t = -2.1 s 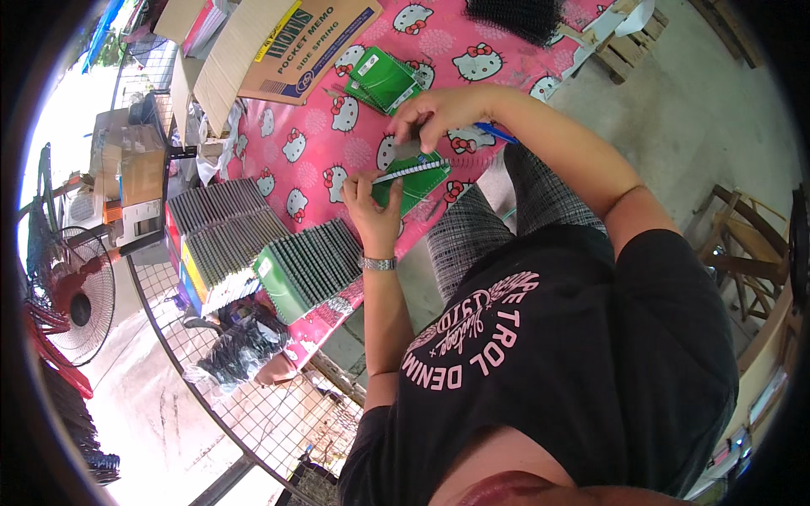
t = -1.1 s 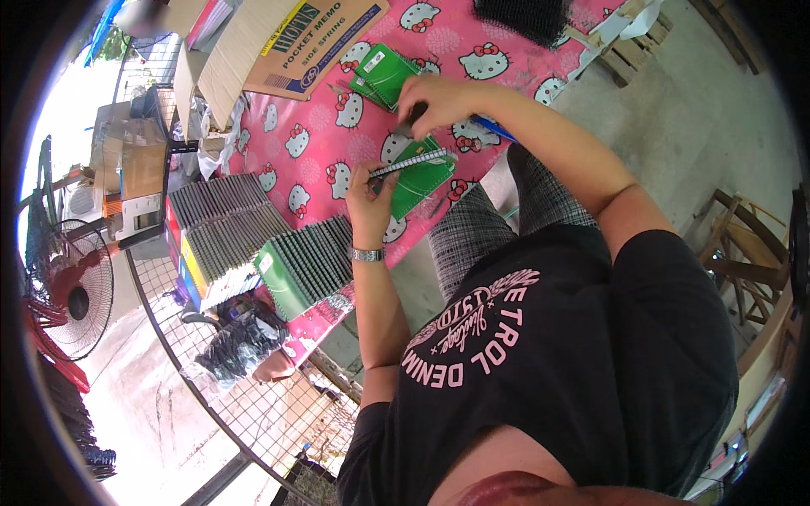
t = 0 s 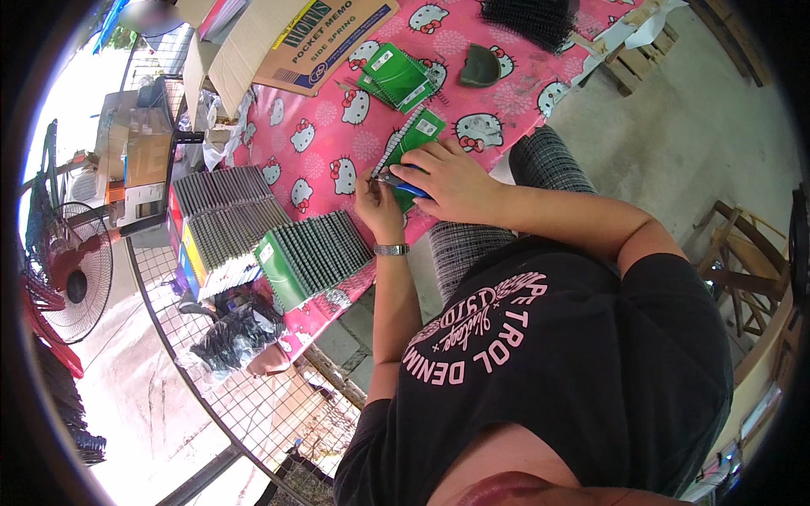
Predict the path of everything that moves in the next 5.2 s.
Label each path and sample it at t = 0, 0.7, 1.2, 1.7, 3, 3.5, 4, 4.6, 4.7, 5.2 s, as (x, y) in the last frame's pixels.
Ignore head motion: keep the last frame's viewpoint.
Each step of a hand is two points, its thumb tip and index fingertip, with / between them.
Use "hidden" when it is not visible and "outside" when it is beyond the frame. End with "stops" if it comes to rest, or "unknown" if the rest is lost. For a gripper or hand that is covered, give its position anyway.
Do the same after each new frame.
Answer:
dark green rubber pad: (480, 67) (480, 67) (480, 67) (480, 67) (480, 67) (425, 146) (432, 139) (407, 146) (411, 154) (493, 58)
blue-handled pliers: (408, 190) (486, 130) (494, 142) (494, 142) (494, 142) (494, 142) (494, 142) (494, 142) (494, 142) (484, 132)
green pocket notebook: (410, 142) (382, 96) (389, 78) stops
green pocket notebook: (427, 175) (427, 175) (427, 175) (426, 165) (427, 159) (423, 163) (423, 168) (418, 166) (420, 165) (412, 146)
black spiral coil: hidden hidden hidden hidden hidden (459, 157) (466, 166) (423, 164) (422, 163) (400, 139)
left hand: (384, 176)/(378, 169) (347, 56)/(344, 47) (439, 164)/(431, 139) (407, 175)/(407, 159) (423, 165)/(415, 152) (427, 170)/(410, 160) (428, 175)/(408, 162) (412, 176)/(393, 166) (412, 174)/(396, 167) (383, 173)/(378, 169)
right hand: (423, 201)/(397, 171) (487, 142)/(480, 119) (524, 26)/(520, 19) (443, 152)/(425, 142) (431, 171)/(419, 147) (444, 155)/(436, 145) (439, 151)/(422, 148) (413, 148)/(396, 145) (425, 160)/(414, 159) (490, 138)/(485, 104)

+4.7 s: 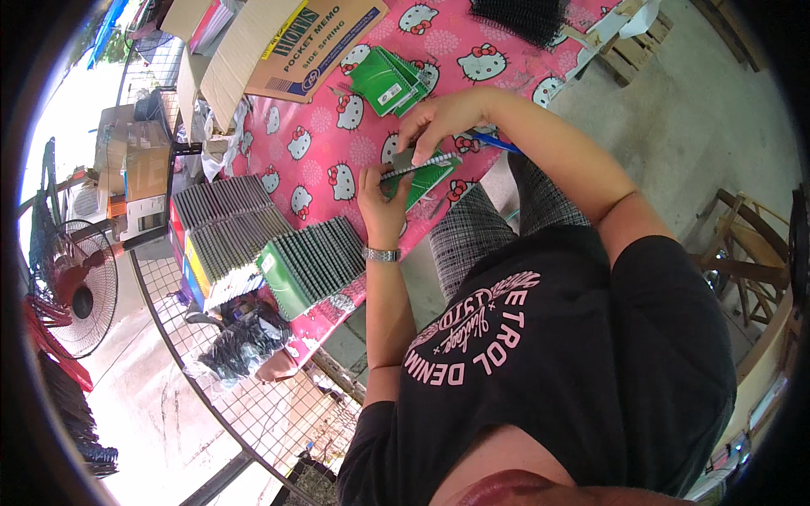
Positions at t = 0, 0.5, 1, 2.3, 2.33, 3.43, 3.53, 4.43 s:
dark green rubber pad: (405, 158) (485, 56) stops
blue-handled pliers: (489, 140) (479, 133) (485, 136) (509, 111) stops
green pocket notebook: (415, 168) (408, 150) (408, 145) (379, 81) stops
green pocket notebook: (427, 182) (427, 182) (427, 182) (427, 182) (427, 182) (418, 172) (418, 170) (418, 162)
black spiral coil: (418, 166) (395, 143) (395, 140) hidden hidden hidden hidden hidden
left hand: (409, 177)/(393, 171) (380, 177)/(375, 173) (384, 174)/(378, 171) (392, 114)/(377, 115) (402, 127)/(387, 124) (432, 195)/(428, 177) (423, 194)/(423, 175) (419, 160)/(411, 152)
right hand: (420, 163)/(410, 162) (486, 137)/(480, 103) (486, 154)/(487, 118) (509, 33)/(507, 28) (508, 33)/(506, 28) (451, 152)/(439, 141) (450, 151)/(438, 140) (448, 143)/(427, 141)

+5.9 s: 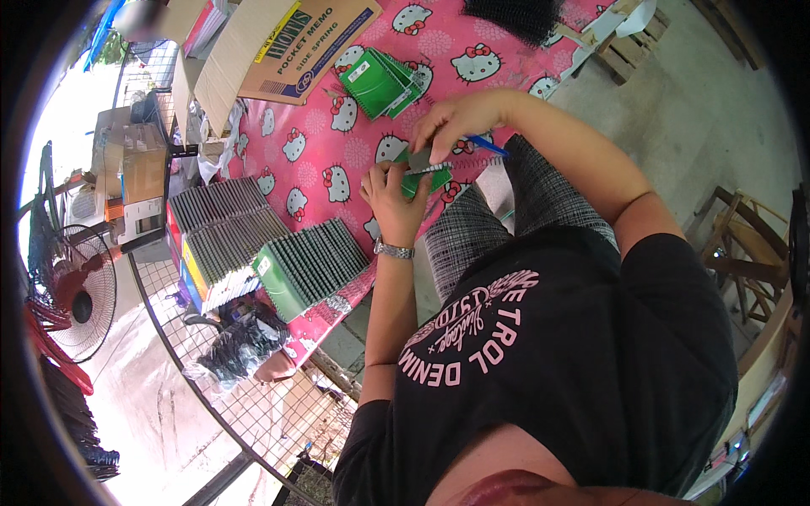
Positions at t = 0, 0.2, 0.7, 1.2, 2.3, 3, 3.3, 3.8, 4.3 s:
dark green rubber pad: (421, 157) (416, 159) (397, 155) (438, 79) (462, 69) stops
blue-handled pliers: (483, 143) (483, 143) (483, 143) (483, 143) (461, 141) (424, 186) (450, 149) (489, 129) (489, 129)
green pocket notebook: (415, 172) (414, 174) (409, 175) (405, 164) (403, 152) (396, 145) (382, 114) (368, 82) (368, 82)
black spiral coil: (456, 164) (442, 166) (409, 174) (403, 164) (389, 153) (390, 143) (382, 113) hidden hidden
left hand: (427, 175)/(405, 168) (427, 176)/(403, 169) (404, 183)/(381, 174) (393, 179)/(379, 175) (385, 185)/(381, 184) (386, 186)/(377, 174) (358, 143)/(354, 130) (419, 134)/(407, 116) (434, 195)/(429, 178)
right hand: (439, 150)/(414, 155) (436, 162)/(416, 162) (420, 164)/(399, 159) (441, 100)/(432, 67) (463, 141)/(462, 110) (439, 201)/(417, 175) (460, 171)/(446, 146) (503, 26)/(503, 18) (483, 44)/(464, 30)

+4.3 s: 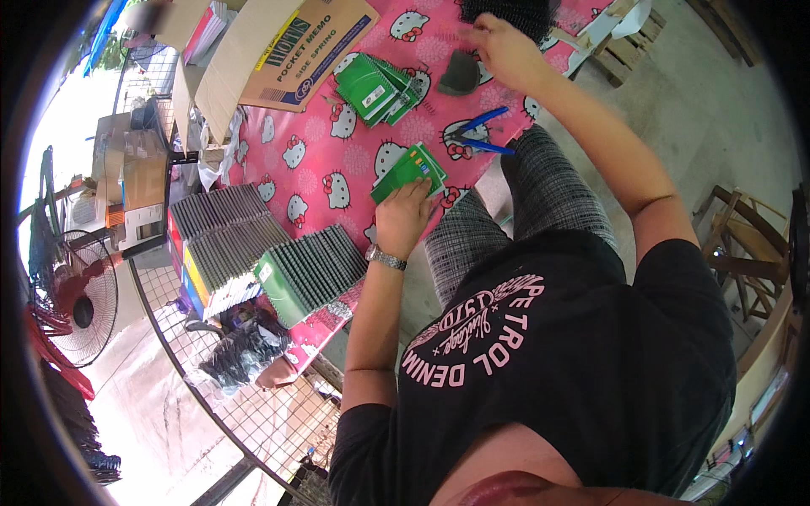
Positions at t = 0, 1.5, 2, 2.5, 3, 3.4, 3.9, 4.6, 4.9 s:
dark green rubber pad: (459, 73) (459, 73) (459, 73) (449, 83) (427, 166) (421, 174) (404, 158) (450, 82) (460, 73)
blue-handled pliers: (475, 132) (475, 132) (475, 132) (475, 132) (475, 132) (475, 132) (475, 132) (475, 132) (466, 148)
green pocket notebook: (409, 176) (411, 176) (412, 176) (421, 174) (421, 187) (417, 191) (407, 182) (391, 162) (393, 161)
left hand: (433, 200)/(428, 182) (414, 177)/(407, 168) (419, 178)/(411, 162) (413, 182)/(405, 170) (424, 182)/(403, 175) (426, 188)/(404, 177) (404, 191)/(388, 180) (383, 185)/(376, 178) (381, 183)/(376, 177)
right hand: (480, 49)/(461, 34) (453, 160)/(426, 160) (441, 174)/(422, 153) (439, 99)/(433, 74) (427, 172)/(414, 167) (425, 172)/(411, 167) (417, 173)/(403, 163) (462, 113)/(457, 75) (475, 167)/(467, 127)

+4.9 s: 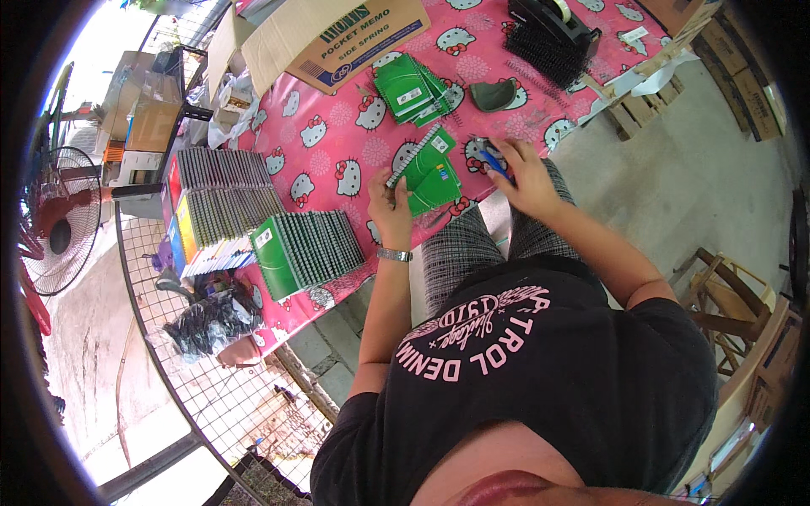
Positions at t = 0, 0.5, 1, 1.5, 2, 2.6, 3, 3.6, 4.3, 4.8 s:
dark green rubber pad: (494, 95) (494, 95) (494, 95) (494, 95) (494, 95) (494, 95) (494, 95) (438, 134) (449, 170) (430, 164)
blue-handled pliers: (492, 159) (420, 199) (487, 149) (530, 164) stops
green pocket notebook: (421, 156) (424, 157) (386, 97) (407, 86) stops
left hand: (398, 177)/(393, 171) (398, 187)/(394, 176) (378, 122)/(379, 126) (439, 167)/(427, 157) (420, 178)/(420, 166) (433, 178)/(427, 163) (435, 180)/(429, 168) (429, 187)/(414, 176) (437, 192)/(418, 176) (421, 186)/(411, 173)
right hand: (490, 181)/(491, 144) (436, 217)/(418, 181) (481, 170)/(480, 143) (533, 80)/(534, 74) (463, 164)/(449, 153) (449, 170)/(435, 155) (450, 139)/(447, 113) (450, 144)/(435, 129) (456, 185)/(432, 172) (445, 176)/(435, 169)

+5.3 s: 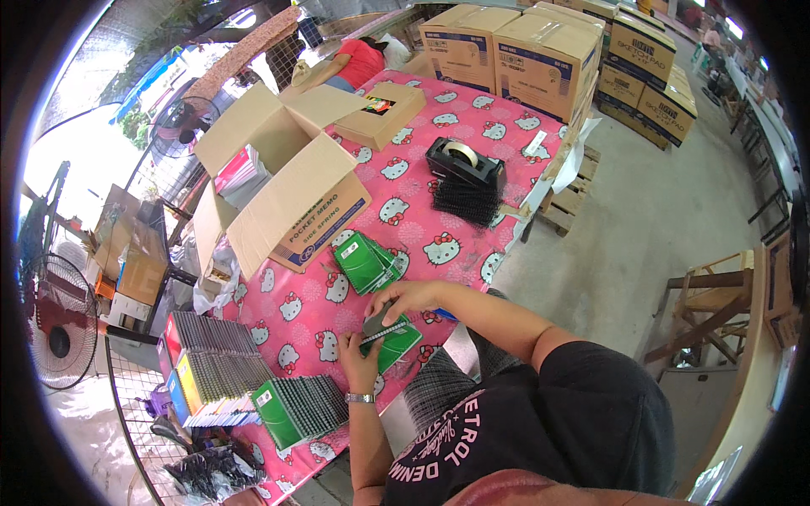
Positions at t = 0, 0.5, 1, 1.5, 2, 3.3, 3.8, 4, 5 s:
dark green rubber pad: (377, 323) (409, 258) (428, 255) stops
blue-handled pliers: (443, 314) (443, 314) (425, 315) (380, 356) (404, 333) hidden (458, 290) stops
green pocket notebook: (385, 331) (382, 329) (382, 326) (384, 319) (378, 315) (362, 261) stops
green pocket notebook: (396, 347) (396, 347) (396, 347) (396, 347) (396, 347) (396, 332) stops
left hand: (379, 342)/(362, 337) (369, 343)/(361, 339) (363, 344)/(360, 343) (371, 345)/(366, 338) (361, 334)/(355, 326) (391, 337)/(390, 325) (393, 329)/(389, 322) stops
right hand: (387, 329)/(379, 324) (417, 263)/(424, 256) (438, 292)/(437, 262) (405, 361)/(391, 334) (414, 346)/(410, 329) (417, 312)/(407, 305) (416, 322)/(407, 319) (419, 313)/(412, 307) (411, 325)/(397, 319)

